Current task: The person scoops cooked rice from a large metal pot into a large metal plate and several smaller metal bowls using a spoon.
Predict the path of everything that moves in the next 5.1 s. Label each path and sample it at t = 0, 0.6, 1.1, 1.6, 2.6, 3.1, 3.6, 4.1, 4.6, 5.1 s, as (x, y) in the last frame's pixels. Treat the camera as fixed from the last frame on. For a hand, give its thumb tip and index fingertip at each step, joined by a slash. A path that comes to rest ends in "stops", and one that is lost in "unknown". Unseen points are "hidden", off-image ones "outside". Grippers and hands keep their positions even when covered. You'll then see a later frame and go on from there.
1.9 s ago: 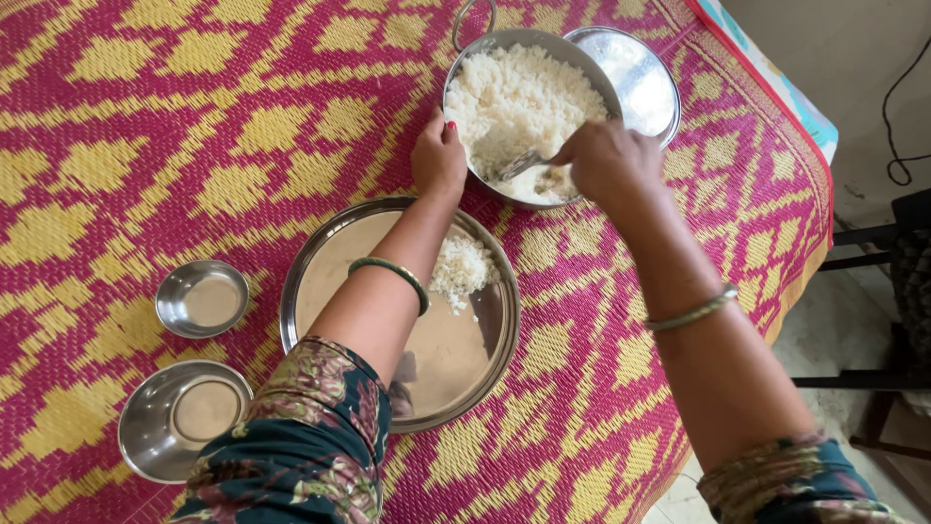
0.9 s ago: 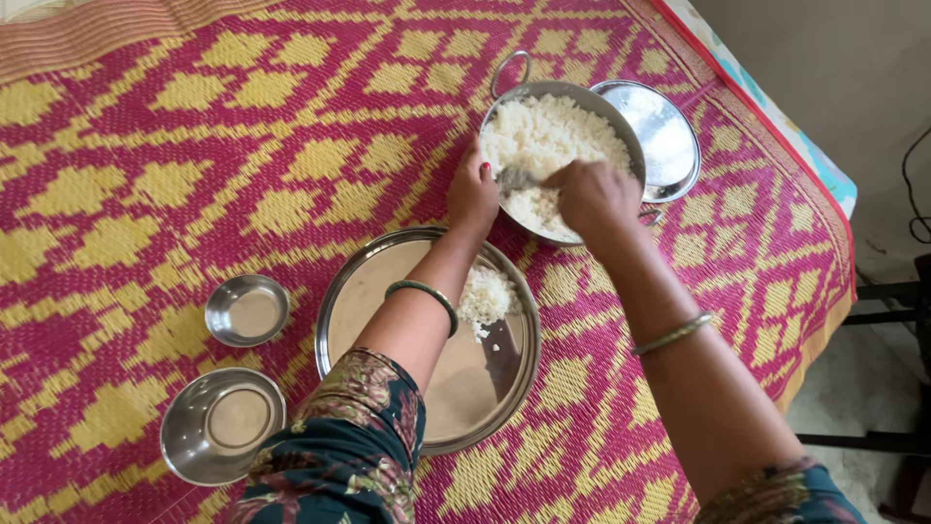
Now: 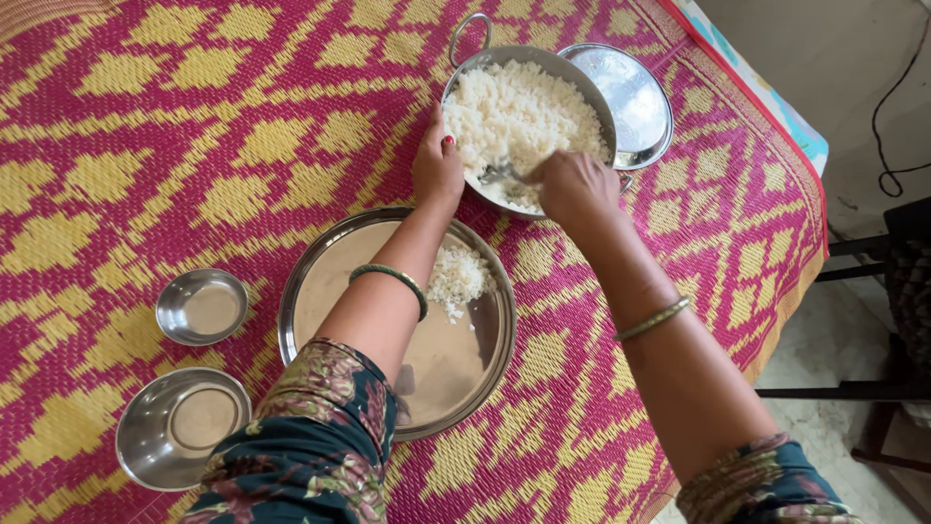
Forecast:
slotted metal serving spoon: (514, 175) (533, 165) (534, 157) (563, 183) (529, 164) (567, 181) (549, 197) (556, 179) (544, 191) (460, 245)
left hand: (449, 134)/(433, 95) (448, 138)/(437, 100) (446, 138)/(434, 103) (447, 137)/(434, 100) (449, 132)/(439, 98) (449, 140)/(439, 107) (449, 134)/(438, 102) (452, 136)/(439, 105) (447, 135)/(437, 122) (416, 151)/(424, 164)
right hand: (570, 176)/(529, 171) (592, 167)/(565, 172) (581, 178)/(549, 167) (603, 195)/(584, 188) (586, 182)/(553, 174) (609, 194)/(589, 193) (574, 201)/(551, 191) (584, 198)/(569, 180) (567, 209)/(553, 190) (508, 274)/(478, 250)

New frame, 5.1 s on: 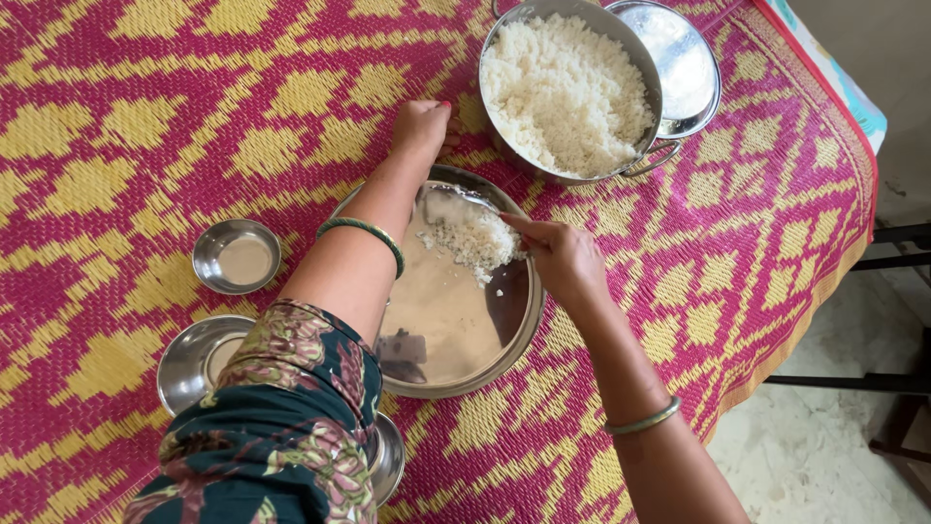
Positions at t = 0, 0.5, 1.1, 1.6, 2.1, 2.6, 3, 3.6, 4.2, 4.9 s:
slotted metal serving spoon: (487, 207) (504, 190) (556, 131) (570, 151) (583, 157) (504, 205) (491, 204) (523, 110) (550, 145) (575, 153)
left hand: (446, 109)/(454, 124) (450, 106)/(449, 113) (488, 101)/(473, 61) (477, 98)/(463, 59) (472, 72)/(471, 67) (424, 66)/(453, 84) (433, 64)/(456, 81) (478, 96)/(465, 65) (476, 94)/(466, 62) (465, 68)/(464, 64)
right hand: (536, 238)/(505, 213) (552, 239)/(533, 211) (602, 149)/(574, 139) (598, 164)/(575, 147) (603, 177)/(588, 153) (547, 236)/(519, 210) (537, 240)/(516, 223) (585, 137)/(559, 126) (583, 157)/(563, 149) (597, 175)/(585, 152)

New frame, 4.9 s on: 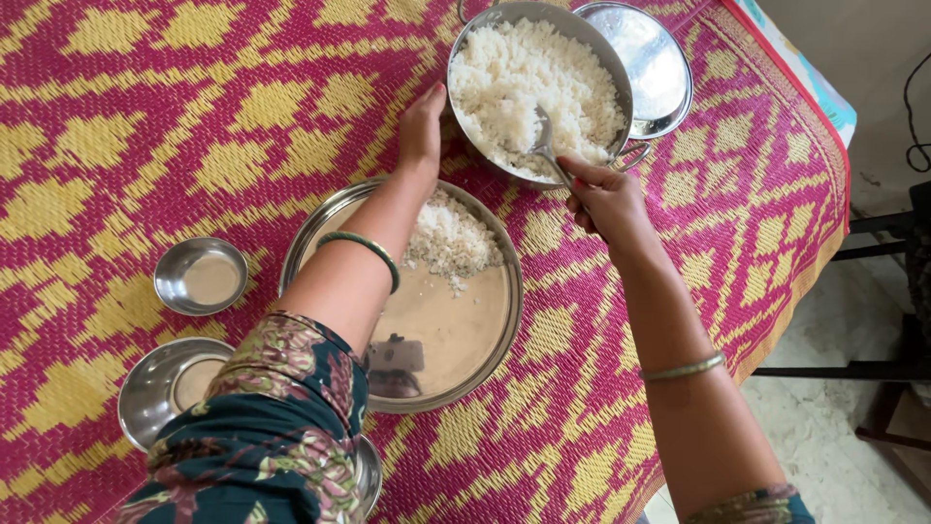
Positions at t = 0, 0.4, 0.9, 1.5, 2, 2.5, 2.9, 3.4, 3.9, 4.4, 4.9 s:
slotted metal serving spoon: (553, 160) (482, 214) (451, 220) (525, 126) (532, 124) (535, 122) (525, 116) (526, 155) (555, 127) (517, 145) (495, 124)
left hand: (440, 80)/(440, 75) (406, 68)/(442, 98) (406, 74)/(444, 109) (448, 123)/(443, 86) (454, 117)/(440, 81) stops
right hand: (576, 181)/(563, 159) (519, 252)/(501, 230) (514, 265)/(473, 235) (566, 165)/(551, 139) (586, 149)/(566, 132) (582, 159)/(562, 145) (589, 148)/(550, 129) (579, 169)/(552, 155) (602, 149)/(575, 136) (572, 159)/(536, 145) (562, 143)/(532, 130)

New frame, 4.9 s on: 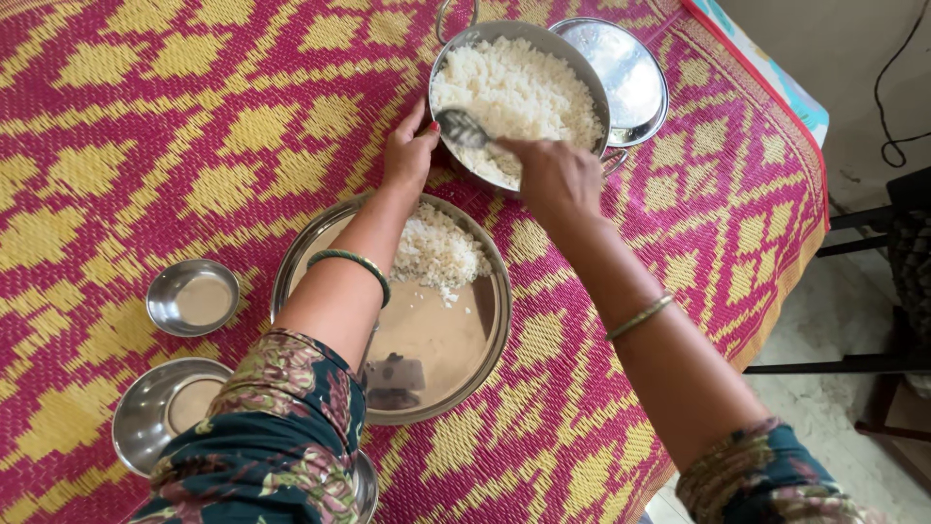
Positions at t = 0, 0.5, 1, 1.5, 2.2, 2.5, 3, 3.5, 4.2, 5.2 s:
slotted metal serving spoon: (480, 138) (504, 163) (522, 158) (512, 207) (440, 240) (456, 246) (522, 134) (535, 141) (513, 148) (527, 147)
left hand: (436, 128)/(423, 98) (432, 133)/(424, 99) (431, 132)/(425, 98) (424, 118)/(429, 115) (418, 108)/(429, 126) (423, 121)/(419, 124) (451, 137)/(425, 100) stops
right hand: (546, 155)/(516, 143) (545, 176)/(526, 172) (550, 174)/(536, 166) (542, 232)/(528, 215) (491, 266)/(477, 257) (501, 273)/(488, 268) (573, 166)/(549, 149) (581, 169)/(562, 157) (559, 172)/(539, 161) (566, 139)/(571, 145)

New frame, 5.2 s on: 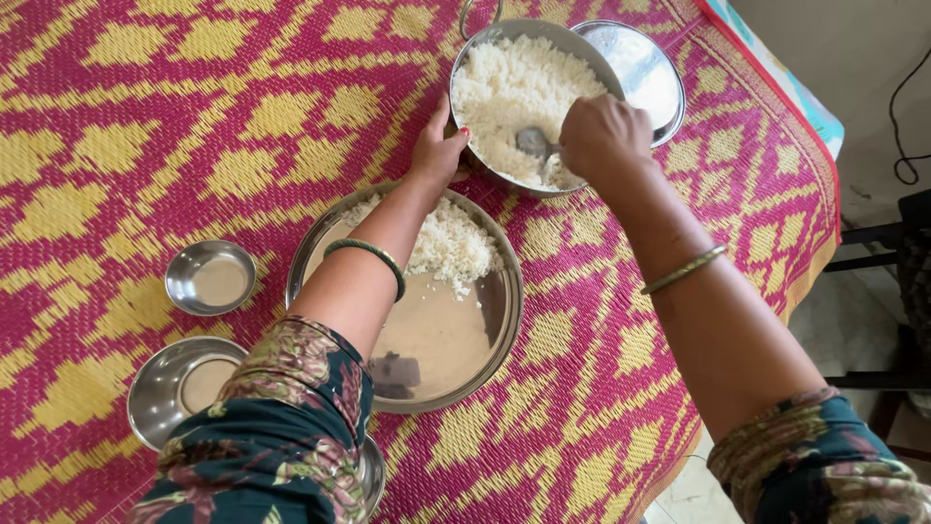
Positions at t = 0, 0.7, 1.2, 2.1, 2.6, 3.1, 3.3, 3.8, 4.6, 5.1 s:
slotted metal serving spoon: (544, 150) (559, 169) (558, 168) (556, 165) (526, 158) (534, 170) (576, 145) (536, 116) (558, 158) (535, 130)
right hand: (584, 144)/(588, 150) (589, 170)/(583, 166) (531, 163)/(524, 163) (585, 145)/(587, 150) (549, 156)/(550, 153) (558, 173)/(552, 170) (608, 136)/(621, 132) (575, 120)/(570, 127) (600, 146)/(602, 157) (576, 142)/(569, 144)

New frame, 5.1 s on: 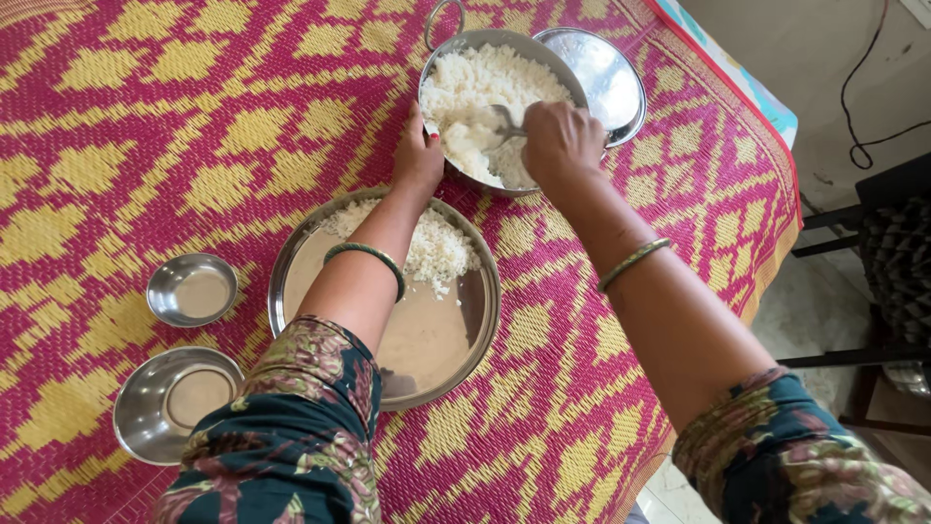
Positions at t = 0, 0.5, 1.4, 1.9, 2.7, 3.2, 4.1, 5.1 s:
slotted metal serving spoon: (509, 128) (486, 140) (517, 159) (524, 158) (487, 245) (482, 207) (543, 147) (498, 122)
large round steel plate: (386, 298) (386, 298) (386, 298) (386, 298) (399, 269) stops
left hand: (433, 135)/(412, 99) (434, 138)/(413, 101) (439, 138)/(417, 98) (428, 154)/(427, 164) (375, 163)/(392, 157) (392, 152)/(393, 148) (423, 110)/(414, 102) (433, 126)/(419, 94)
right hand: (549, 138)/(543, 141) (519, 146)/(507, 148) (538, 170)/(529, 157) (541, 174)/(537, 161) (505, 259)/(501, 246) (516, 233)/(508, 226) (572, 191)/(566, 176) (540, 132)/(527, 134)

